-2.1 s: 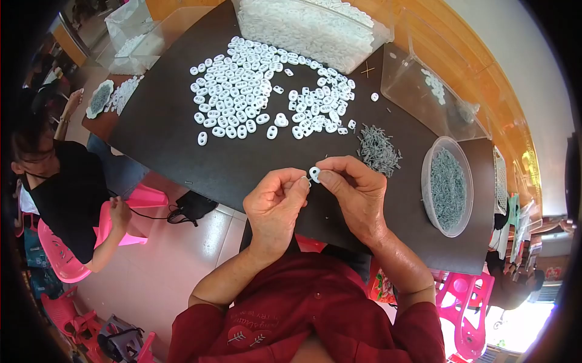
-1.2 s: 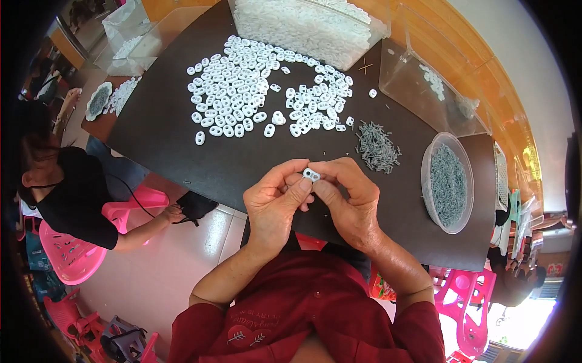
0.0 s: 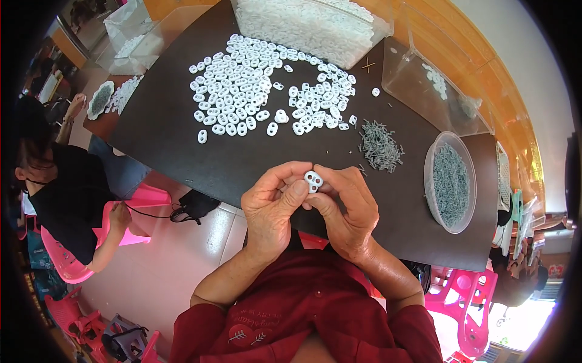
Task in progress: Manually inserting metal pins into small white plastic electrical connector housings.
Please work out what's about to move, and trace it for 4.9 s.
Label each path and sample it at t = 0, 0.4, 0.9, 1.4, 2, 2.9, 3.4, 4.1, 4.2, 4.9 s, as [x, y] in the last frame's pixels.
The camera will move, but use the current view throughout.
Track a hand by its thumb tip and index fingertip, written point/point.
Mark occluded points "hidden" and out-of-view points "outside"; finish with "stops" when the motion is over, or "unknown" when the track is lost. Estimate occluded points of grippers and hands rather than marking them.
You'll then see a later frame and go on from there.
white oval two-hole housing: [314, 179] [309, 182] [304, 185] [303, 185] [305, 189] [303, 205] [305, 206] hidden hidden hidden
small white plastic insert: [313, 189] [309, 191] [304, 193] [304, 194] [305, 197] [303, 213] hidden hidden hidden hidden
left hand: [303, 183]/[307, 168] [300, 186]/[303, 169] [294, 187]/[299, 175] [294, 187]/[298, 169] [295, 191]/[301, 176] [291, 211]/[296, 193] [295, 211]/[300, 193] [300, 161]/[300, 151] [307, 154]/[308, 146] [338, 136]/[344, 133]
right hand: [313, 193]/[319, 168] [307, 194]/[314, 170] [302, 196]/[311, 174] [302, 198]/[310, 178] [301, 196]/[312, 178] [294, 212]/[306, 191] [297, 209]/[311, 194] [467, 72]/[468, 72] [464, 76]/[465, 73] [388, 136]/[391, 129]

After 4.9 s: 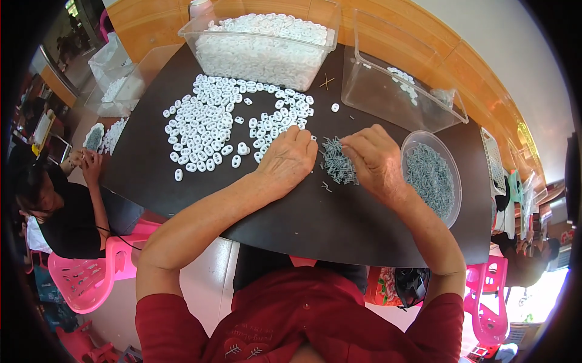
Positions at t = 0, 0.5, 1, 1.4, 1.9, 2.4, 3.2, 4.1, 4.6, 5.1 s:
white oval two-hole housing: [258, 157] [258, 157] [258, 157] [258, 157] [258, 157] [258, 157] [258, 157] [258, 157] [257, 155] [265, 173]
small white plastic insert: [303, 148] [300, 150] [137, 154] [48, 166] [288, 201] [293, 205] [290, 208] [281, 198] [257, 195] [260, 191]
small gray metal pin: hidden hidden hidden hidden [298, 203] [297, 209] [294, 208] [285, 198] [263, 194] [265, 190]
left hand: [302, 157]/[307, 153] [300, 156]/[300, 152] [172, 164]/[175, 155] [58, 165]/[54, 151] [287, 203]/[289, 195] [294, 207]/[296, 206] [290, 208]/[293, 207] [277, 202]/[283, 193] [253, 198]/[257, 188] unknown
right hand: [347, 149]/[348, 142] [307, 163]/[307, 163] [337, 190]/[339, 186] [332, 188]/[334, 188] [309, 206]/[307, 199] [304, 211]/[304, 205] [298, 209]/[299, 202] [295, 194]/[293, 192] [265, 164]/[264, 156] [271, 179]/[269, 168]

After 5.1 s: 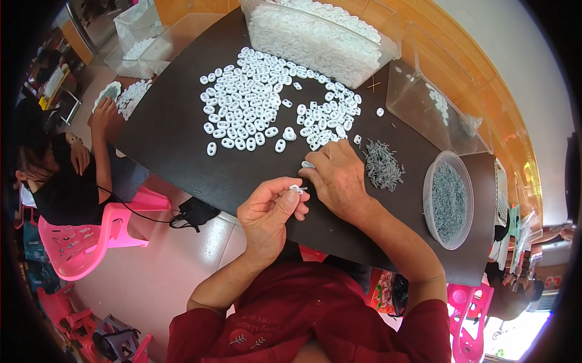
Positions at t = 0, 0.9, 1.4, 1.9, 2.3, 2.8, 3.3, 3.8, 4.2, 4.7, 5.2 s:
white oval two-hole housing: [307, 164] [318, 179] [326, 190] [333, 194] [337, 188] [338, 192] [354, 188] [337, 192] [333, 190] [326, 190] [325, 195]
small white plastic insert: [301, 183] [306, 178] [311, 177] [313, 181] [318, 180] [322, 184] [336, 184] [321, 193] [321, 197] stops
small gray metal pin: [310, 183] [315, 177] [318, 179] [321, 182] [325, 180] [332, 186] [344, 183] [327, 191] [326, 194] [321, 194] hidden
right hand: [309, 171]/[311, 160] [326, 174]/[325, 169] [331, 192]/[331, 177] [337, 190]/[336, 182] [344, 183]/[344, 173] [346, 187]/[344, 175] [360, 182]/[357, 171] [344, 192]/[340, 178] [339, 189]/[332, 178] [332, 192]/[330, 179] [337, 194]/[331, 184]

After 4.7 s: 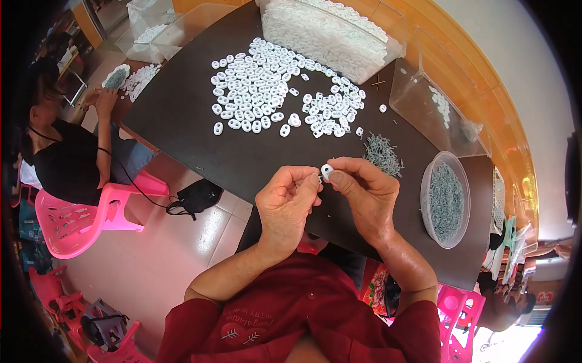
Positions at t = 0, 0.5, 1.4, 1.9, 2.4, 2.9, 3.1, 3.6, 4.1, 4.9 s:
white oval two-hole housing: [327, 172] [326, 177] [329, 180] [328, 184] [325, 181] [323, 184] [324, 187] [321, 182] stops
small white plastic insert: [319, 180] [322, 183] [328, 188] [327, 193] [326, 191] [322, 194] [321, 196] [318, 191] stops
left hand: [315, 177]/[317, 173] [318, 182]/[321, 163] [318, 184]/[322, 169] [322, 190]/[326, 169] [320, 187]/[321, 170] [315, 188]/[317, 170] [317, 188]/[319, 170] [313, 184]/[316, 167] stops
right hand: [333, 176]/[331, 163] [337, 178]/[332, 167] [329, 192]/[335, 171] [325, 199]/[332, 176] [322, 197]/[331, 174] [324, 196]/[332, 177] [334, 192]/[331, 179] [332, 186]/[324, 183] [318, 196]/[323, 174] [316, 190]/[323, 172]

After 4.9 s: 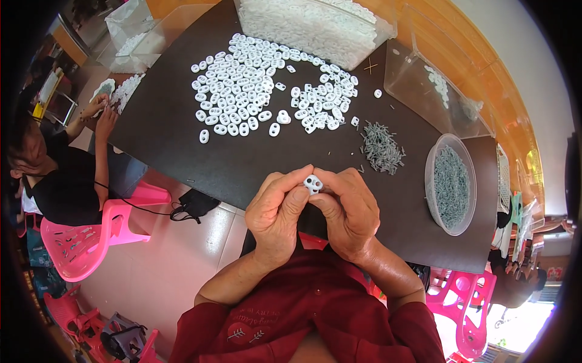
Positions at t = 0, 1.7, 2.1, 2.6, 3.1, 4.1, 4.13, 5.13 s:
white oval two-hole housing: [313, 182] [299, 189] [300, 188] [302, 194] [300, 196] [300, 193] [299, 192] [300, 197]
small white plastic insert: [314, 191] hidden hidden hidden [298, 204] [302, 201] [302, 200] [300, 205]
left hand: [306, 190]/[307, 169] [290, 198]/[297, 183] [288, 195]/[294, 183] [286, 190]/[292, 182] [286, 188]/[290, 178] [290, 204]/[290, 183] [290, 201]/[290, 180] [288, 207]/[289, 187]
right hand: [312, 193]/[317, 174] [304, 197]/[306, 182] [302, 193]/[306, 179] [297, 203]/[305, 184] [295, 207]/[302, 183] [303, 198]/[308, 180] [302, 198]/[307, 181] [298, 203]/[305, 187]

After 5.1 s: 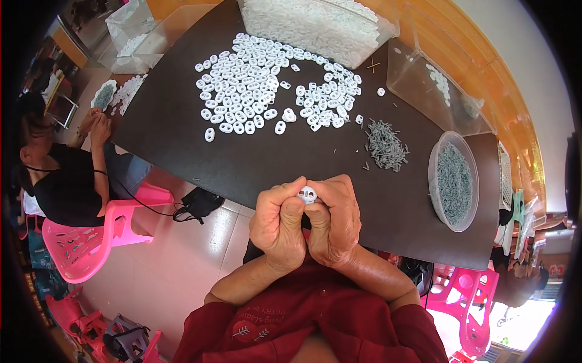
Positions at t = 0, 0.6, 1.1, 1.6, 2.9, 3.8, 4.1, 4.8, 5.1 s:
white oval two-hole housing: [307, 194] [324, 189] hidden hidden hidden hidden hidden hidden hidden
small white plastic insert: [359, 119] [359, 119] [359, 119] hidden hidden [301, 161] [304, 163] [313, 170] [308, 173]
left hand: [296, 204]/[296, 184] [316, 194]/[317, 171] [301, 171]/[304, 155] [304, 166]/[306, 155] [312, 164]/[315, 157] [306, 159]/[307, 154] unknown
right hand: [306, 199]/[313, 184] [330, 191]/[331, 183] [477, 71]/[478, 63] [356, 119]/[363, 114] [352, 122]/[354, 122] [355, 128]/[354, 126] [356, 131]/[358, 130] [333, 172]/[332, 165] [332, 174]/[332, 162]

